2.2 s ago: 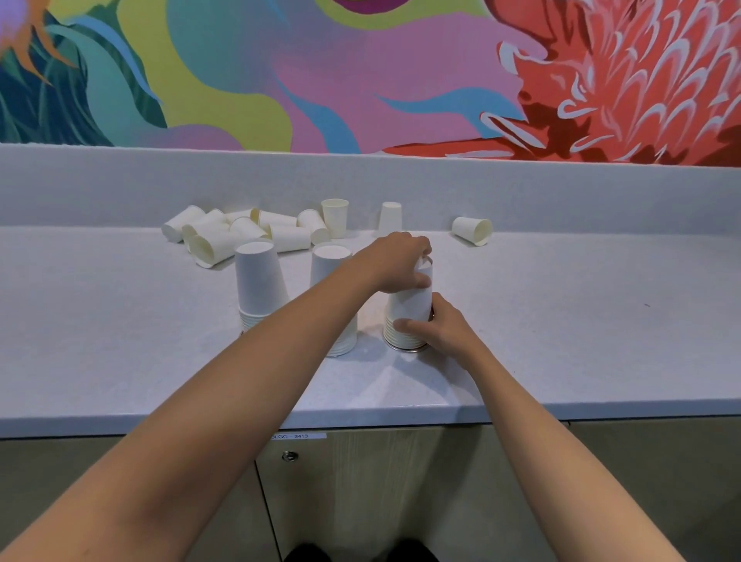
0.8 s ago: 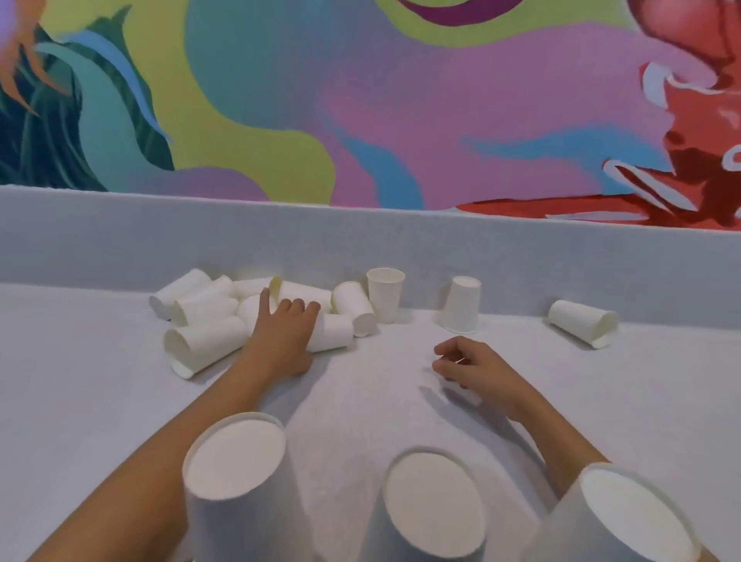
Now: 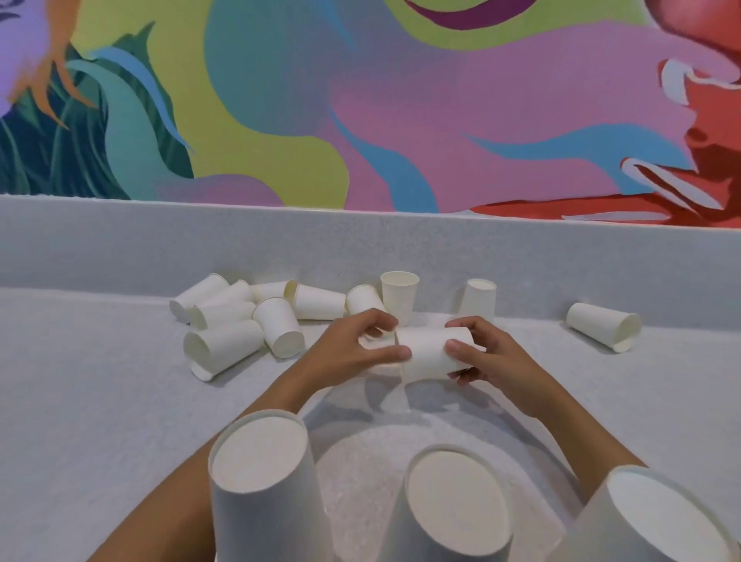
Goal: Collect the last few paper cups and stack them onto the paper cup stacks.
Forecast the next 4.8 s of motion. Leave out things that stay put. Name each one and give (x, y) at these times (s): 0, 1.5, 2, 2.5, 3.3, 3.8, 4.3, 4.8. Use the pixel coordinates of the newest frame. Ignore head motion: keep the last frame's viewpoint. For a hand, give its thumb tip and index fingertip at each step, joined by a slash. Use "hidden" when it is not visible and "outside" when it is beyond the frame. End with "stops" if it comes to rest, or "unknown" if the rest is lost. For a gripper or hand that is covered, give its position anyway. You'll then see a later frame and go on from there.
white paper cup: (434, 353) (449, 362) (475, 288) (439, 308) hidden hidden hidden hidden
white paper cup: (279, 327) (351, 317) (417, 343) (419, 336) (446, 332) (449, 348) (453, 342) (449, 294)
white paper cup: (223, 348) (223, 348) (223, 348) (223, 348) (232, 366) (330, 306) (370, 303) (389, 310)
left hand: (412, 350)/(398, 327) (352, 335)/(324, 307) (401, 378)/(399, 344) (409, 372)/(405, 343) (261, 362)/(248, 329) (336, 285)/(326, 281) (372, 292)/(353, 268) (392, 308)/(373, 288)
right hand: (446, 342)/(444, 332) (433, 380)/(452, 319) (438, 310)/(491, 260) (433, 311)/(457, 260) (442, 324)/(460, 289) (436, 340)/(458, 292) (431, 342)/(450, 286) (449, 297)/(440, 295)

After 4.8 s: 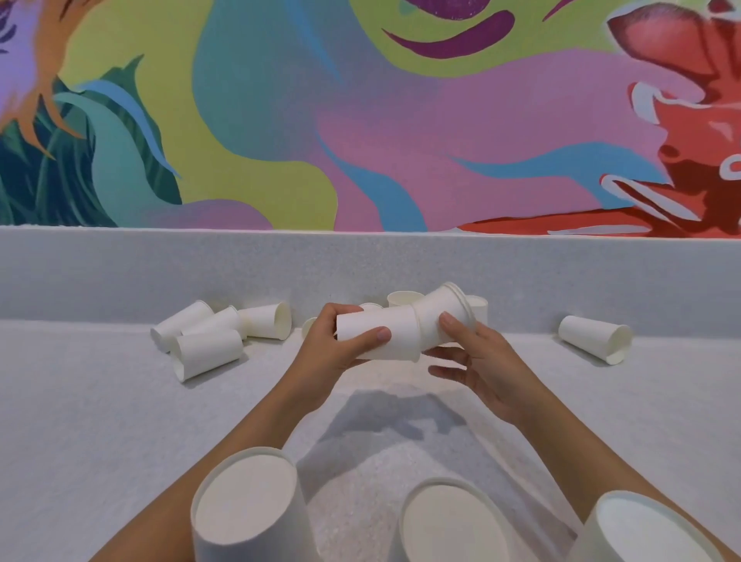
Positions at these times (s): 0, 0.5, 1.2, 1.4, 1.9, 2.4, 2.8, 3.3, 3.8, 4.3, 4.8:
white paper cup: (380, 334) (419, 342) (433, 343) (428, 347) (438, 338) hidden hidden hidden hidden hidden hidden
white paper cup: (310, 328) (310, 328) (324, 351) (321, 352) (376, 313) (425, 345) (441, 341) (446, 338) (460, 340) (466, 346) (470, 322)
white paper cup: (369, 326) (369, 326) (369, 326) (369, 326) (369, 326) (369, 326) (372, 320) (370, 320) (355, 332) (385, 340) (396, 316)
left hand: (384, 331)/(364, 310) (387, 327)/(398, 331) (351, 336)/(318, 319) (343, 351)/(308, 320) (381, 302)/(354, 288) (406, 309)/(401, 322) (389, 334)/(362, 307) (382, 333)/(351, 308) (343, 339)/(327, 320) (371, 342)/(360, 316) (381, 316)/(371, 304)
right hand: (440, 317)/(431, 315) (442, 339)/(430, 335) (462, 343)/(450, 347) (457, 348)/(446, 350) (456, 337)/(444, 339) (440, 346)/(431, 341) (467, 341)/(461, 343) (474, 339)/(468, 344) (483, 339)/(481, 343) (478, 346)/(473, 347) (457, 320)/(452, 320)

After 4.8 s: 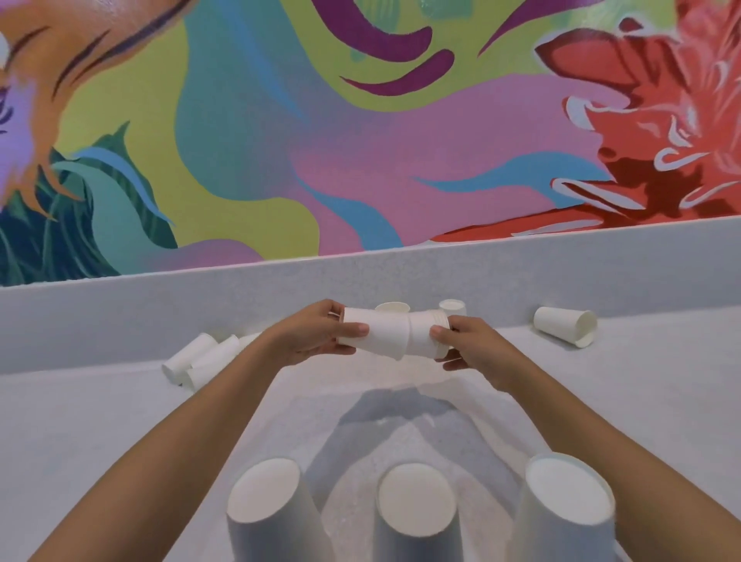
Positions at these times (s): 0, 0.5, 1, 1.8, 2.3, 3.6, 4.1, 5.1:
white paper cup: (376, 331) (401, 268) (440, 335) (418, 512) (415, 542) (414, 489) stops
white paper cup: (393, 307) (393, 307) (393, 307) (393, 307) (393, 307) (393, 307) (396, 311) (410, 327)
white paper cup: (452, 308) (452, 308) (452, 308) (452, 308) (452, 308) (452, 308) (452, 308) (457, 323)
left hand: (365, 332)/(356, 322) (398, 264)/(377, 228) (510, 297)/(433, 224) (476, 497)/(405, 384) (470, 535)/(411, 427) (386, 348)/(351, 325) (407, 323)/(373, 300) (433, 330)/(400, 314)
right hand: (432, 327)/(429, 327) (437, 297)/(424, 265) (399, 399)/(412, 344) outside/(408, 464) outside/(408, 482) (497, 371)/(491, 360) (463, 327)/(468, 297) (467, 325)/(470, 311)

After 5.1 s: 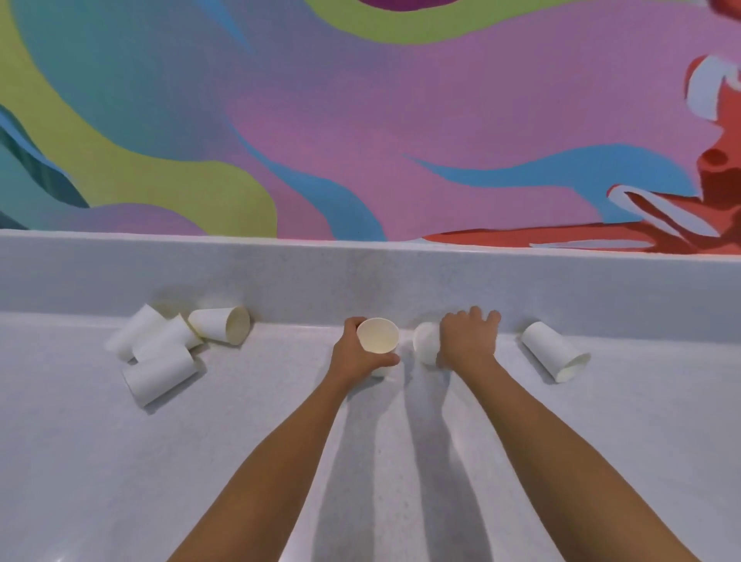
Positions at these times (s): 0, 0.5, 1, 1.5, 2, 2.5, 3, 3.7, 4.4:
white paper cup: (377, 344) (400, 357) (403, 350) (409, 355) (370, 365) (256, 413) (262, 367) (298, 360) (289, 352)
white paper cup: (432, 344) (422, 303) (406, 330) (413, 337) hidden hidden hidden hidden hidden
white paper cup: (555, 351) (555, 351) (555, 351) (529, 368) (420, 340) (286, 373) hidden hidden hidden
white paper cup: (161, 374) (161, 374) (161, 374) (161, 374) (161, 374) (161, 374) (161, 374) (196, 400) (271, 363)
left hand: (401, 358)/(370, 321) (421, 361)/(403, 326) (422, 363)/(402, 324) (428, 368)/(407, 327) (397, 382)/(380, 332) (282, 416)/(289, 346) (221, 394)/(220, 355) (215, 386)/(197, 357) (254, 341)/(257, 356)
right hand: (441, 351)/(451, 329) (388, 319)/(426, 294) (471, 318)/(485, 302) (525, 380)/(543, 355) (398, 362)/(396, 328) (208, 345)/(244, 308) (223, 367)/(254, 324) (270, 381)/(293, 344) (273, 351)/(311, 320)

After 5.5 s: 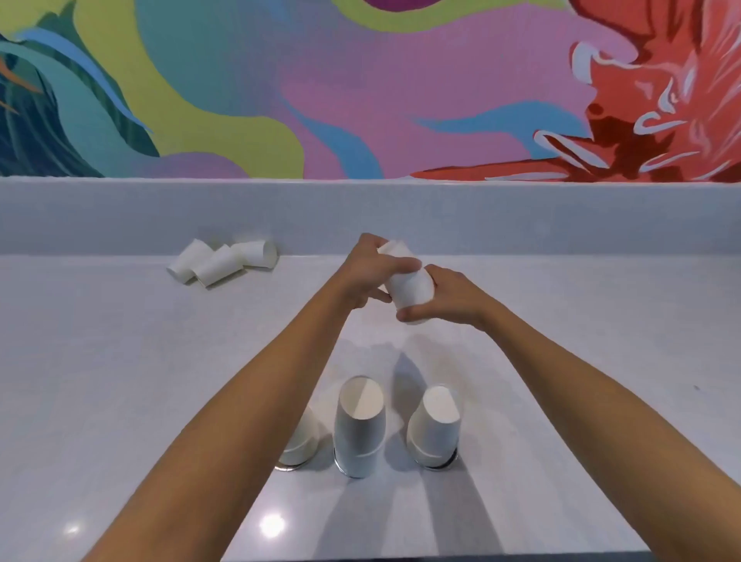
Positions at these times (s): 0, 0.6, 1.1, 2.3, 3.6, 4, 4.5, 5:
white paper cup: (406, 280) (463, 357) (445, 417) (437, 414) stops
white paper cup: (218, 265) (218, 265) (218, 265) (218, 265) (260, 283) (298, 272) (325, 264) (314, 255)
white paper cup: (255, 254) (255, 254) (255, 254) (255, 254) (255, 254) (255, 254) (280, 273) (300, 259)
left hand: (420, 262)/(392, 247) (490, 365)/(484, 308) (466, 418)/(473, 369) (432, 340)/(421, 310) (245, 300)/(236, 275) (281, 283)/(285, 260) (265, 280)/(273, 259) (291, 280)/(298, 254)
right hand: (393, 312)/(403, 278) (439, 399)/(436, 355) (432, 443)/(428, 395) (454, 375)/(437, 334) (275, 281)/(278, 253) (297, 286)/(297, 259) (322, 277)/(327, 251) (291, 271)/(303, 230)

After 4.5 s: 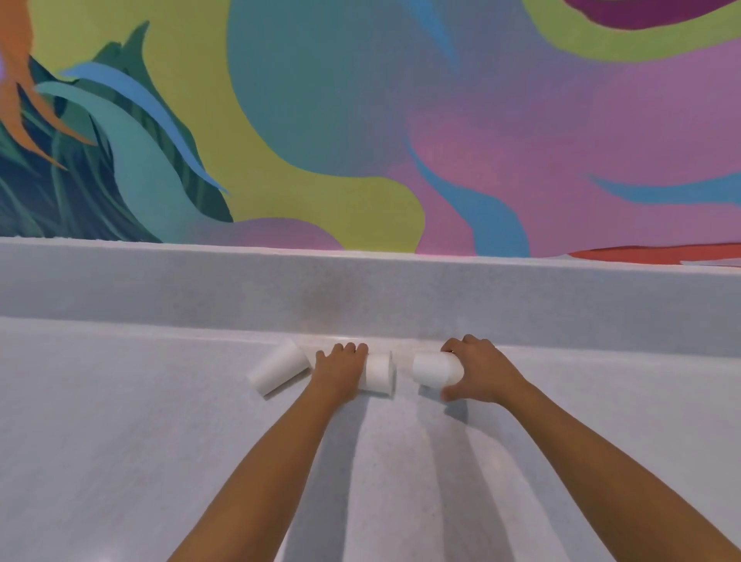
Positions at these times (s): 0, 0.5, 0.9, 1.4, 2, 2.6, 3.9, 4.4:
white paper cup: (370, 372) (410, 370) (417, 365) (407, 365) (459, 359) hidden hidden hidden
white paper cup: (279, 367) (279, 367) (279, 367) (319, 378) (438, 374) (670, 467) outside outside
left hand: (352, 382)/(360, 350) (394, 395)/(400, 353) (365, 370)/(374, 328) (324, 393)/(317, 340) (428, 394)/(436, 329) (642, 441)/(585, 352) outside outside
right hand: (439, 395)/(440, 351) (406, 397)/(416, 328) (412, 382)/(425, 329) (407, 387)/(414, 331) (435, 389)/(440, 325) (616, 419)/(577, 369) outside outside

